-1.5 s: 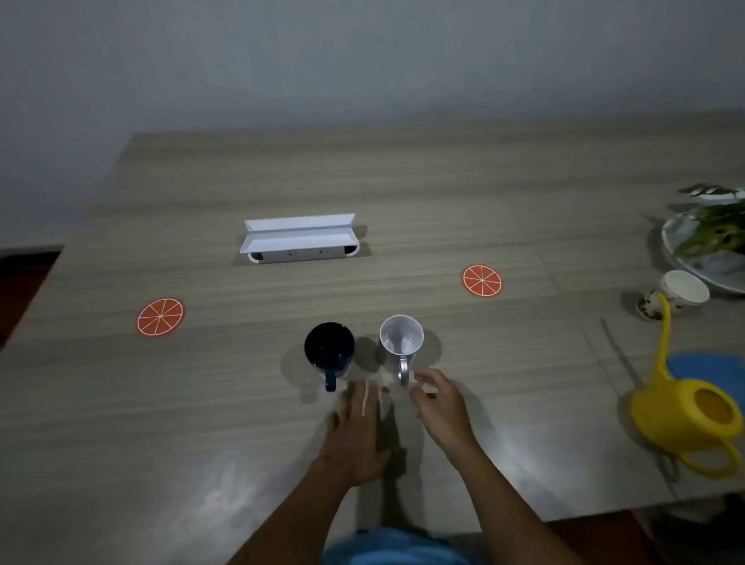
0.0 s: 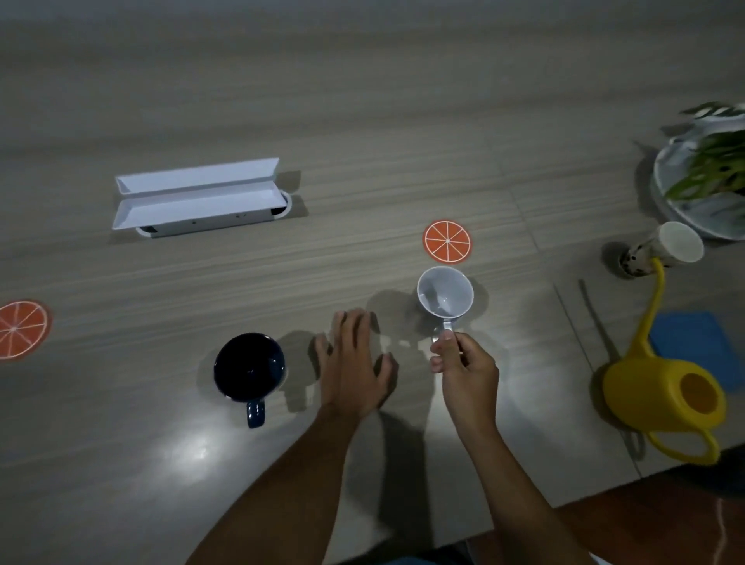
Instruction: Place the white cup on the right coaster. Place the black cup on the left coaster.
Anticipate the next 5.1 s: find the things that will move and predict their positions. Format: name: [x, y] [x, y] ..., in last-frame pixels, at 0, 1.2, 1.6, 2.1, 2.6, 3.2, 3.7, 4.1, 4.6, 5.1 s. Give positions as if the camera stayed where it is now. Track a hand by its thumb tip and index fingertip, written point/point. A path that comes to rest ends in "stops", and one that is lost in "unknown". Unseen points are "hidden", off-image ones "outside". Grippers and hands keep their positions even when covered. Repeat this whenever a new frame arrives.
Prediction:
white cup: [445, 297] [462, 224] stops
black cup: [250, 369] [250, 369] [250, 369] [250, 369] [250, 369] [250, 369] [256, 364] [252, 364] [172, 357] outside
left hand: [387, 355]/[364, 319] [395, 318]/[370, 285] [395, 318]/[370, 286] [380, 389]/[365, 350] [276, 471]/[263, 433] [264, 459]/[237, 416] [265, 420]/[271, 415] [249, 411]/[271, 413] [154, 403]/[181, 407] outside
right hand: [447, 333]/[432, 348] [473, 245]/[462, 259] [472, 248]/[462, 260] [438, 355]/[435, 346] [321, 431]/[342, 384] [302, 424]/[338, 374] [315, 420]/[340, 373] [316, 419]/[340, 373] [297, 420]/[335, 375] [170, 398]/[208, 346]

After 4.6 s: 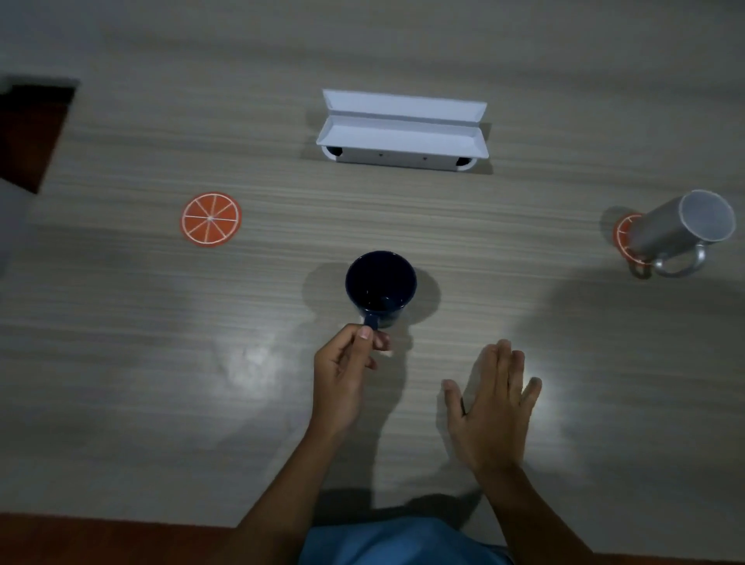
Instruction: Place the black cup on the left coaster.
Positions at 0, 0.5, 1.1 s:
black cup: [381, 287] [193, 209] [176, 192]
left hand: [366, 326]/[387, 337] [193, 250]/[213, 258] [174, 227]/[191, 233]
right hand: [452, 381]/[493, 348] [338, 322]/[376, 283] [342, 319]/[375, 281]

